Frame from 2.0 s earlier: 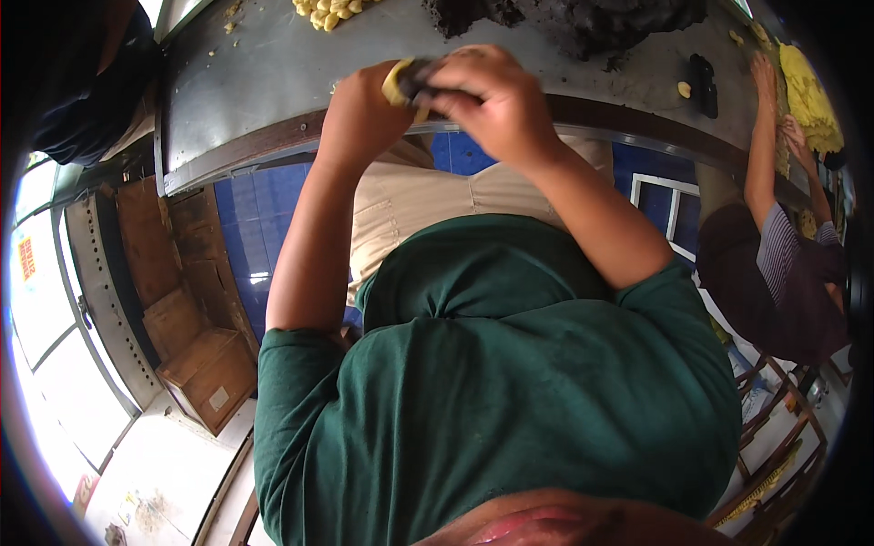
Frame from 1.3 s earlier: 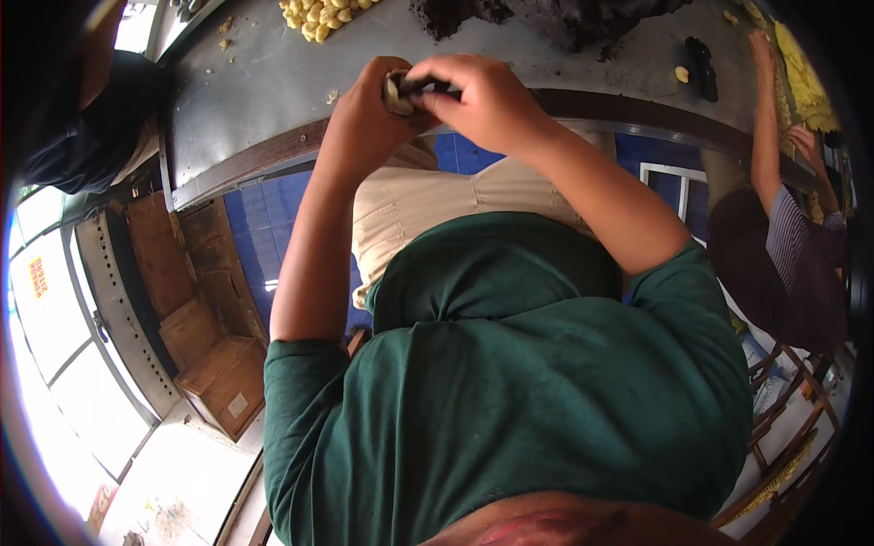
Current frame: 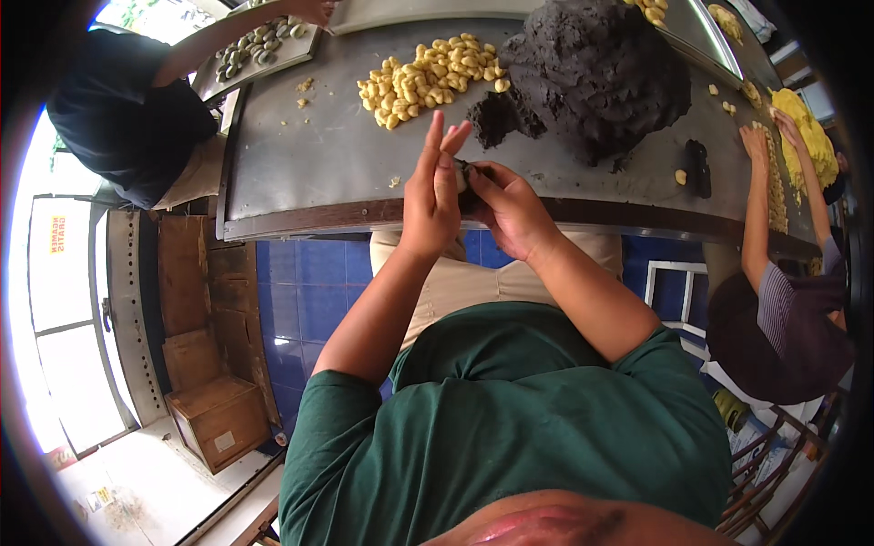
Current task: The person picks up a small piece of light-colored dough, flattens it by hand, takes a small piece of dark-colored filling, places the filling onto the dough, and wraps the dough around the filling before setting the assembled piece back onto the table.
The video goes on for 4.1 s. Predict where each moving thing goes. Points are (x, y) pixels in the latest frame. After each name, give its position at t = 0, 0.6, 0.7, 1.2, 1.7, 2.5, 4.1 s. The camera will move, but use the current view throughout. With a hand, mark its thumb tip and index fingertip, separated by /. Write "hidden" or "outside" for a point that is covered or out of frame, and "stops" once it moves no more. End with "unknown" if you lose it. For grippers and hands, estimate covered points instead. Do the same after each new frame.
small yellow dough piece: (459, 176) (433, 183) (429, 184) (412, 188) hidden hidden hidden
small yellow dough piece: hidden hidden hidden hidden (399, 89) (396, 148) hidden
small lump of dark filling: (468, 188) (493, 156) (513, 138) (505, 135) (508, 130) hidden hidden
left hand: (447, 155)/(426, 113) (439, 148)/(402, 112) (441, 162)/(425, 120) (431, 174)/(418, 154) (409, 84)/(392, 79) (407, 148)/(397, 138) (411, 156)/(397, 135)
right hand: (472, 172)/(456, 171) (476, 174)/(477, 146) (497, 144)/(505, 119) (493, 138)/(501, 114) (493, 136)/(502, 115) (471, 124)/(464, 105) (535, 173)/(535, 151)

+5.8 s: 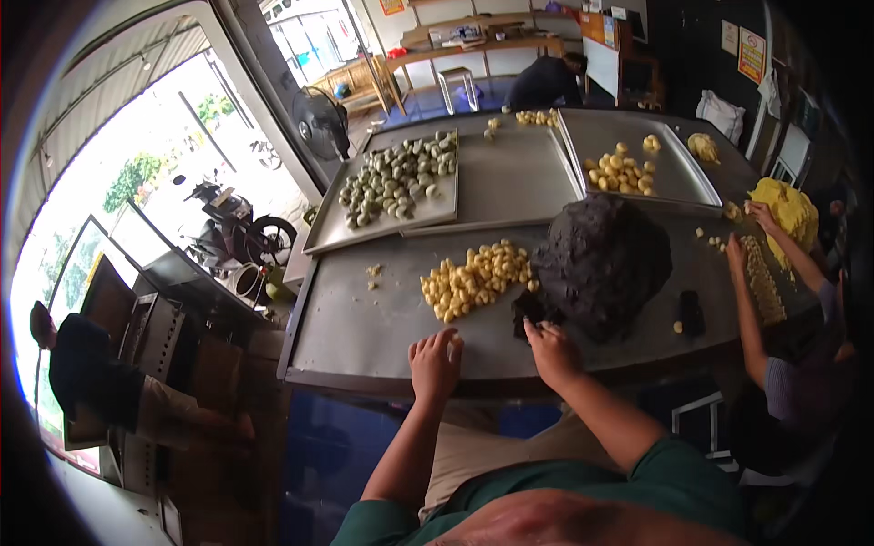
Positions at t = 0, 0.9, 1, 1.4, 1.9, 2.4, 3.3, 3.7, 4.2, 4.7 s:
small lump of dark filling: hidden (539, 337) (547, 336) (551, 337) (557, 338) (531, 348) (568, 350) (556, 342) (542, 334) (544, 332)
right hand: (538, 335)/(530, 317) (542, 347)/(539, 326) (547, 347)/(544, 327) (528, 351)/(519, 341) (555, 344)/(550, 326) (537, 353)/(532, 343) (563, 350)/(558, 338) (540, 355)/(532, 344) (544, 345)/(542, 318) (554, 339)/(546, 318)

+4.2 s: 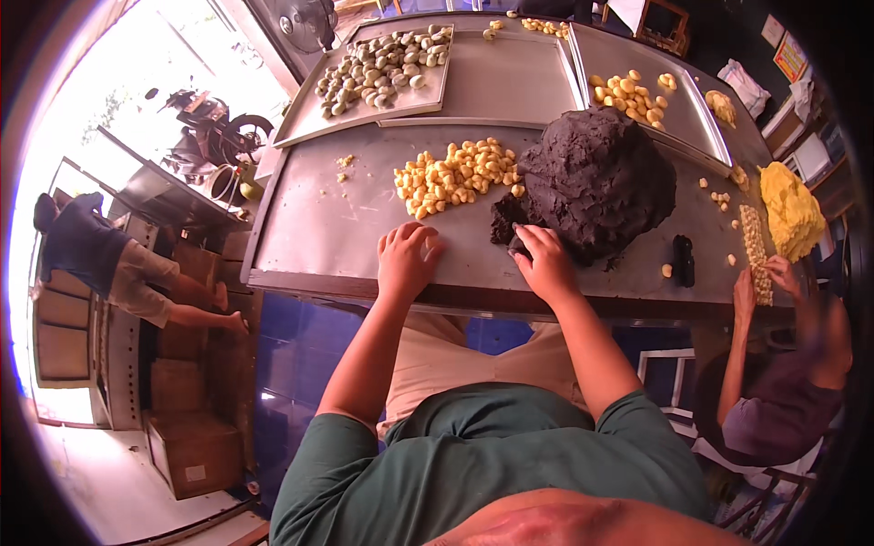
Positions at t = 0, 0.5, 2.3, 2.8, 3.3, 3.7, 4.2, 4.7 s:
small lump of dark filling: (519, 244) (521, 243) (509, 242) (524, 252) (522, 243) (521, 242) (523, 236) (503, 256)
left hand: (437, 244)/(433, 235) (420, 240)/(414, 237) unknown
right hand: (519, 256)/(521, 228) (531, 253)/(526, 229) (515, 252)/(515, 235) (526, 260)/(527, 243) (528, 250)/(529, 233) (528, 251)/(528, 233) (529, 248)/(530, 231) (505, 273)/(496, 254)

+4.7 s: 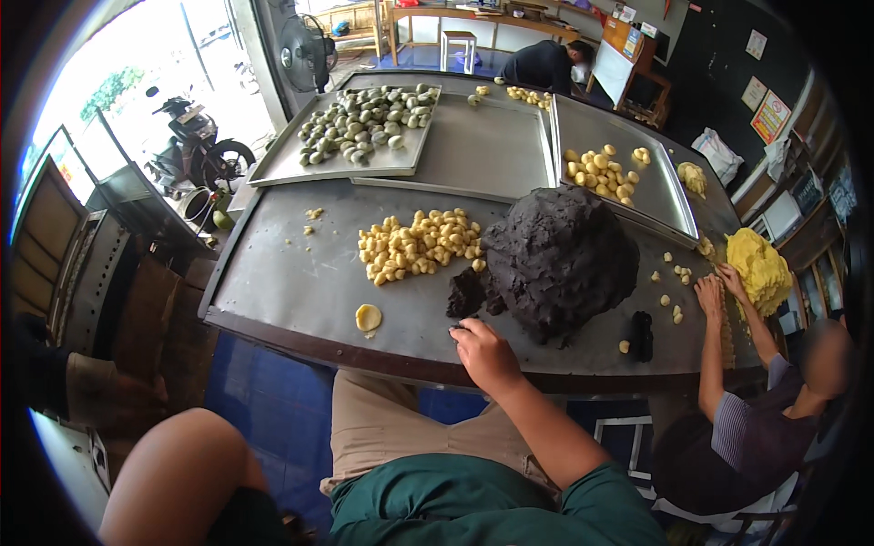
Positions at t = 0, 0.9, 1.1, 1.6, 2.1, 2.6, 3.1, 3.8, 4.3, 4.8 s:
small yellow dough piece: (367, 317) (372, 321) (384, 319) (444, 354) (431, 360) hidden hidden (423, 358) (417, 342) hidden
small lump of dark filling: (457, 329) (499, 346) (509, 349) (461, 355) (448, 362) (430, 376) (437, 367) (432, 346) (439, 338) (480, 319)
left hand: (266, 531)/(254, 519) (372, 311)/(365, 307) (377, 311)/(378, 312) (439, 359)/(443, 338) (445, 376)/(436, 352) (442, 394)/(435, 366) (440, 377)/(435, 351) (455, 353)/(455, 336) (410, 315)/(384, 274) (403, 324)/(391, 281)
right hand: (458, 346)/(451, 327) (482, 350)/(474, 332) (508, 355)/(510, 336) (459, 362)/(467, 343) (449, 373)/(448, 357) (444, 384)/(431, 373) (443, 380)/(433, 369) (474, 329)/(449, 329) (432, 347)/(431, 332) (470, 329)/(477, 305)

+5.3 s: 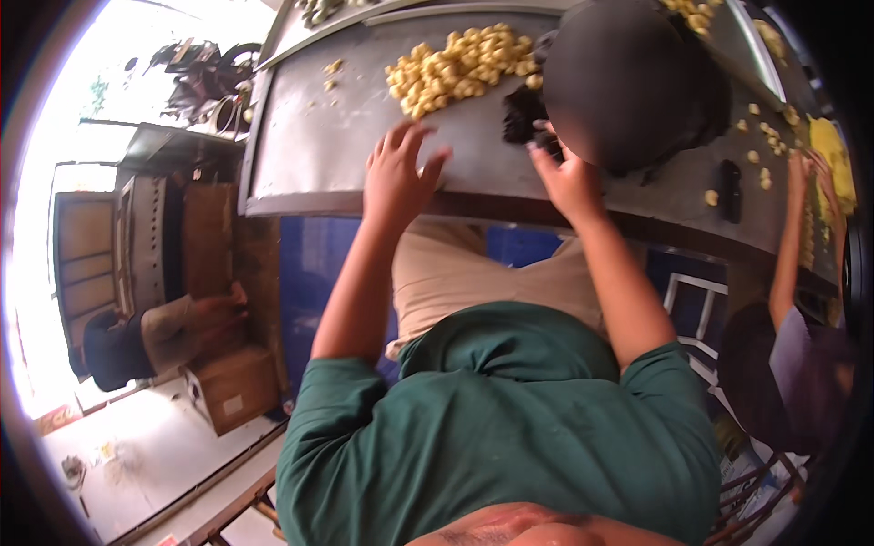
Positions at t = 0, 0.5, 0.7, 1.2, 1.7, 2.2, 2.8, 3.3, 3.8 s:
small yellow dough piece: hidden (399, 80) (391, 79) (408, 109) (427, 144) (425, 143) (423, 143) hidden hidden
small lump of dark filling: hidden hidden hidden hidden hidden (559, 173) (541, 143) hidden hidden
left hand: (438, 152)/(432, 132) (407, 77)/(393, 64) (400, 84)/(387, 70) (434, 142)/(422, 126) (421, 149)/(418, 161) (437, 151)/(420, 146) (432, 147)/(427, 137) stops
right hand: (535, 147)/(543, 125) (535, 147)/(543, 121) (532, 149)/(541, 122) (518, 93)/(518, 77) (525, 142)/(517, 126) (567, 182)/(562, 166) (543, 144)/(538, 128) (540, 126)/(535, 106) (559, 160)/(552, 144)

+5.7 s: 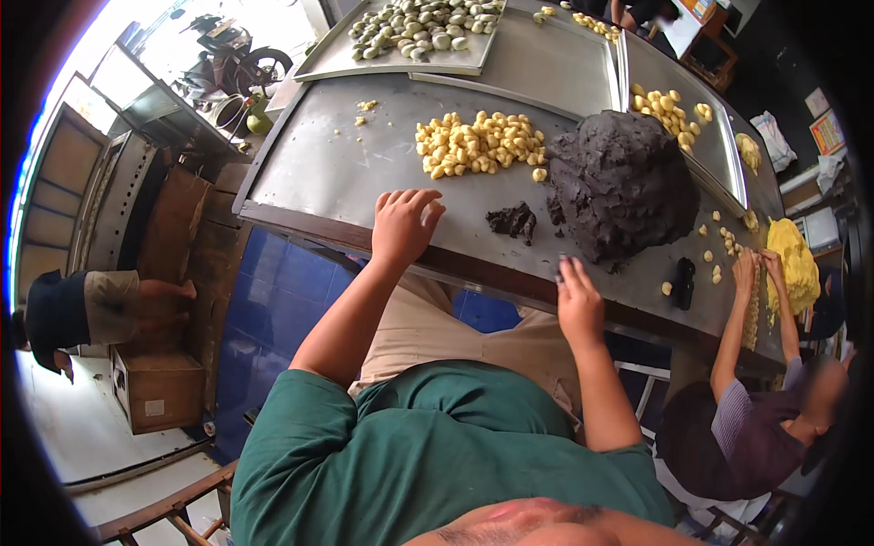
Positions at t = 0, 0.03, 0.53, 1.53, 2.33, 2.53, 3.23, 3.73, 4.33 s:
small yellow dough piece: hidden hidden (425, 210) (425, 210) (418, 208) (472, 219) (471, 257) hidden hidden
small lump of dark filling: (561, 273) (555, 266) (543, 241) (534, 259) (515, 228) (480, 235) (482, 262) (468, 273) (480, 269)
left hand: (441, 206)/(437, 195) (441, 207)/(437, 195) (431, 190)/(426, 190) (419, 196)/(414, 184) (409, 193)/(411, 192) (453, 217)/(483, 221) (484, 282)/(479, 252) (472, 293)/(472, 260) (477, 286)/(473, 253)
right hand: (562, 278)/(562, 258) (557, 279)/(556, 259) (542, 253)/(546, 230) (538, 266)/(533, 253) (516, 241)/(526, 223) (492, 249)/(497, 230) (493, 278)/(487, 262) (475, 288)/(471, 272) (485, 281)/(477, 267)

